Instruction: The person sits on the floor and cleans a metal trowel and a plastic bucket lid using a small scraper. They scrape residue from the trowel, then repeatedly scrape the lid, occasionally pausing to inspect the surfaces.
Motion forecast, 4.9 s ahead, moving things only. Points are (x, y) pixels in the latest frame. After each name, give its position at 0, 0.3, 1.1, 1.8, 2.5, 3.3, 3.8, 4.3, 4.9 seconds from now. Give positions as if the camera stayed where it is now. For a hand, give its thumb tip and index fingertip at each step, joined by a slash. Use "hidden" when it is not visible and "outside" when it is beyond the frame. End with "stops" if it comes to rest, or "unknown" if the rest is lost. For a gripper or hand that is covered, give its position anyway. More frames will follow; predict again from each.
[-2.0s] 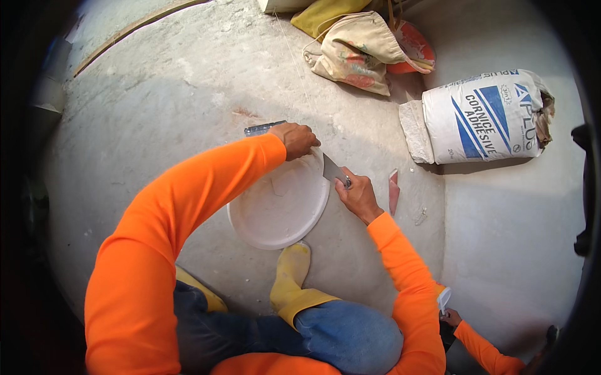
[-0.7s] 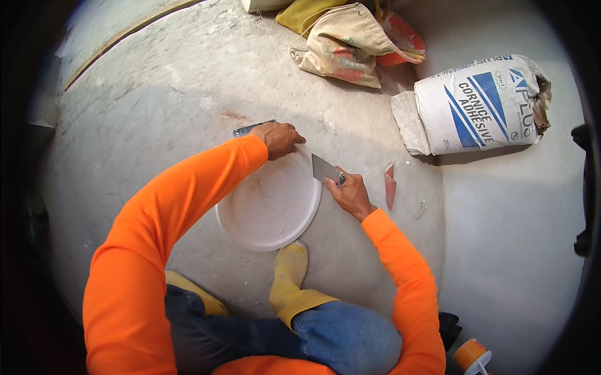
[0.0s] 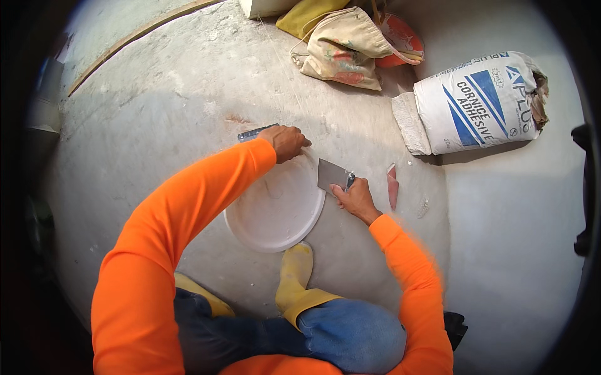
white round plastic bucket lid: (275, 199) (274, 199) (273, 199) (272, 200) (272, 200) (272, 200) (262, 181) (243, 190) (305, 178)
flat metal scraper with dark grip: (334, 177) (335, 182) (332, 204) (327, 201) (327, 198) (324, 195) (347, 202) (333, 208) (342, 211)
left hand: (300, 154)/(306, 145) (299, 154)/(306, 145) (297, 152)/(304, 144) (296, 153)/(303, 143) (296, 153)/(303, 144) (296, 154)/(302, 145) (266, 139)/(268, 129) (223, 148)/(222, 141) (292, 128)/(289, 124)
right hand: (333, 190)/(340, 194) (334, 192)/(342, 198) (326, 202)/(322, 212) (325, 207)/(332, 197) (329, 205)/(332, 193) (325, 205)/(330, 195) (342, 207)/(339, 207) (328, 210)/(326, 211) (340, 212)/(335, 215)

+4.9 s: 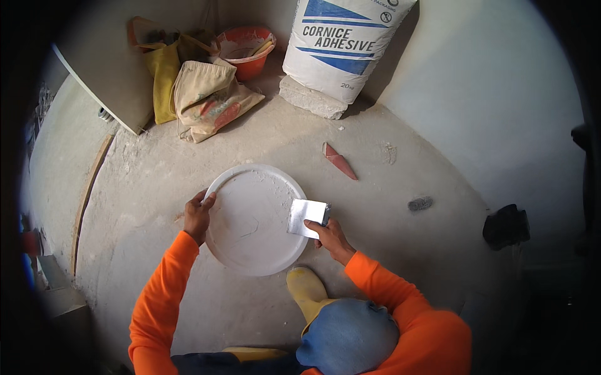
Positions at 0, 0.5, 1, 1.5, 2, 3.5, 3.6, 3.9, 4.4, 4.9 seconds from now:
white round plastic bucket lid: (255, 219) (303, 185) (312, 183) (312, 168) (237, 245) (254, 248) stops
flat metal scraper with dark grip: (309, 218) (345, 183) (346, 188) (347, 193) (283, 256) (240, 230) (246, 226) (255, 222) (243, 220) (233, 227)
left hand: (214, 194)/(215, 189) (222, 125)/(236, 146) (180, 165)/(205, 141) (245, 148)/(248, 135) (198, 240)/(193, 227) (232, 276)/(205, 252) stops
right hand: (306, 222)/(307, 226) (348, 183)/(350, 190) (356, 178)/(354, 183) (358, 182)/(351, 183) (283, 260)/(287, 264) (246, 227)/(249, 212) (248, 223)/(253, 208) (251, 219)/(256, 207) (241, 218)/(243, 206) (235, 222)/(233, 209)

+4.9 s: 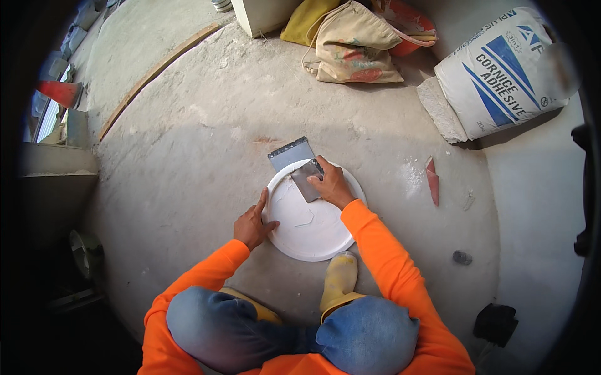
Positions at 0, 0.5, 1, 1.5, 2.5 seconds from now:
flat metal scraper with dark grip: (309, 180) (313, 176) (309, 178) (331, 172) (305, 189)
right hand: (314, 177)/(319, 162) (309, 176)/(311, 162) (309, 177)/(310, 161) (327, 173)/(332, 163) (305, 187)/(309, 171)

